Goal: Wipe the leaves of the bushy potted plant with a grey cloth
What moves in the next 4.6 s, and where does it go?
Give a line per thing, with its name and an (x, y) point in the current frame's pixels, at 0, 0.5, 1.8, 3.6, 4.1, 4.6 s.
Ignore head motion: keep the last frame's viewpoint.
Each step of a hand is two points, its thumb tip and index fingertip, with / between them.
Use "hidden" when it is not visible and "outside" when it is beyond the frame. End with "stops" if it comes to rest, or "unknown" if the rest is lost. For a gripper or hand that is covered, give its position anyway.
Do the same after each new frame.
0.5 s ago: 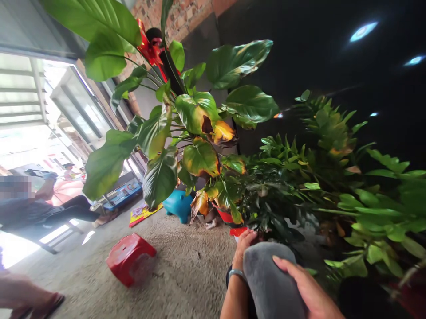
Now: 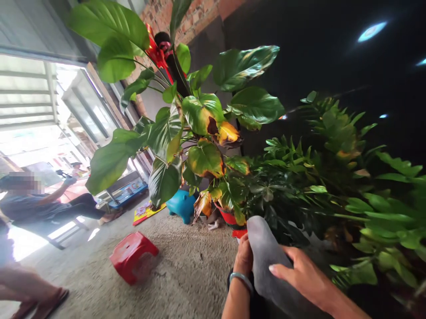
grey cloth: (270, 261) (269, 251) hidden hidden (271, 237) (261, 241)
right hand: (269, 255)/(266, 253) (268, 247)/(262, 244) (308, 216)/(310, 221) (285, 236)/(298, 248) (291, 240)/(301, 254) (295, 235)/(307, 252)

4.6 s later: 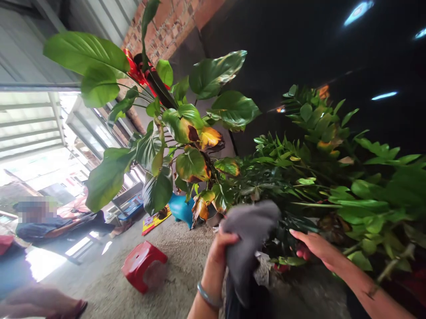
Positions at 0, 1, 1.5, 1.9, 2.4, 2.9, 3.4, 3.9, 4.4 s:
grey cloth: (248, 241) (248, 250) (249, 254) (258, 242) (272, 225) (271, 236) (261, 254) (250, 238) (241, 225)
right hand: (287, 231)/(298, 247) (290, 229)/(296, 241) (291, 230)/(296, 239) (289, 230)/(295, 239) (290, 230)/(298, 240) (290, 231)/(300, 240) (290, 230)/(298, 242) (290, 229)/(299, 239) (287, 231)/(296, 236)

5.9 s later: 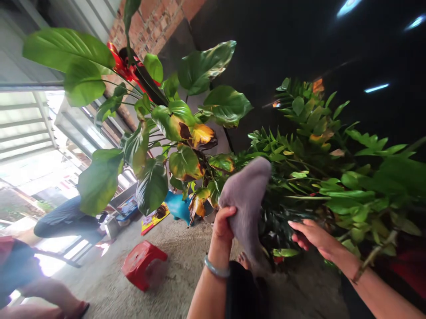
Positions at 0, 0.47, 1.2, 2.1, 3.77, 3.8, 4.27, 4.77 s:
grey cloth: (246, 206) (255, 221) (236, 219) (231, 222) (248, 207) (248, 207) (221, 204) (237, 216)
left hand: (240, 213)/(244, 206) (245, 231)/(247, 217) (232, 216)/(229, 211) (227, 227)/(221, 219) unknown

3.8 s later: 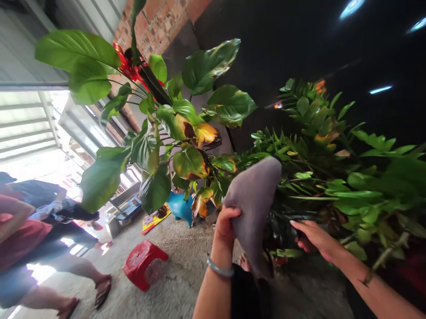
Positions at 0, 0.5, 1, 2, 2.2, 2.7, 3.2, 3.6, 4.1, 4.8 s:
grey cloth: (252, 206) (225, 204) (241, 216) (283, 249) (263, 195) (265, 204) (265, 213) (268, 254) (245, 255) (246, 226)
left hand: (247, 209)/(248, 201) (219, 209)/(220, 203) unknown

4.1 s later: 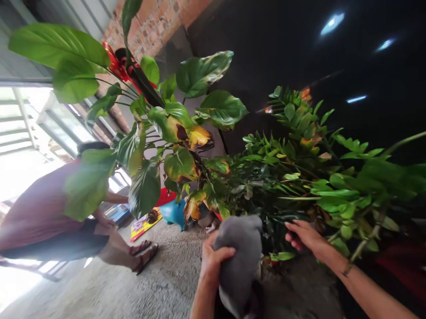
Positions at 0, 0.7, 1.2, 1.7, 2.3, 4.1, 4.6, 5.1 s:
grey cloth: (238, 257) (239, 227) (246, 233) (271, 235) (238, 210) (236, 214) (251, 208) (265, 224)
left hand: (235, 248)/(232, 236) (229, 235)/(229, 219) (236, 239)/(237, 223) (261, 240)/(259, 227) (225, 212)/(226, 203) (227, 217)/(227, 211) (236, 212)/(238, 205) (247, 225)/(252, 214)

